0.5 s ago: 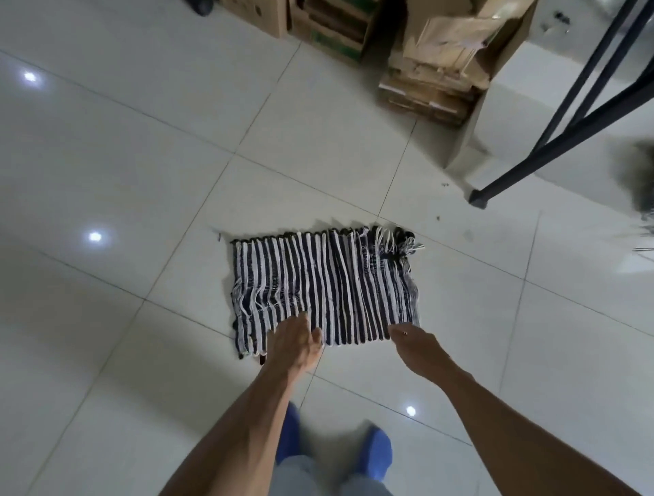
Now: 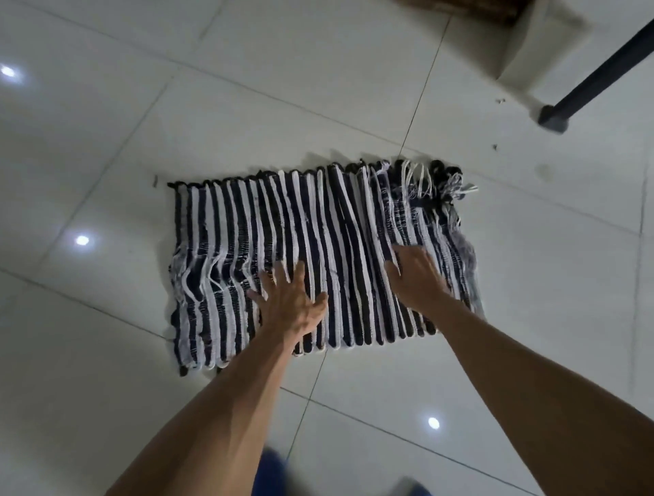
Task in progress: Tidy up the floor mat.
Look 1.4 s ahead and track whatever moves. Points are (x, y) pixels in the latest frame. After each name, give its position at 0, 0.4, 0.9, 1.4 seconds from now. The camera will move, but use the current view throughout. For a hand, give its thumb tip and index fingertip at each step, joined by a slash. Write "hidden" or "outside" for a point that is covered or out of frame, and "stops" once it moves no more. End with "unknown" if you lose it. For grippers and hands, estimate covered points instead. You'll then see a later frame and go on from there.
black and white striped floor mat: (321, 261) (335, 274) (356, 276) (423, 270)
left hand: (329, 291)/(299, 258) (324, 299)/(289, 260) (341, 309)/(310, 261) (401, 308)/(385, 248)
right hand: (388, 260)/(396, 245) (427, 304)/(448, 281) (428, 321)/(453, 296) (488, 326)/(518, 308)

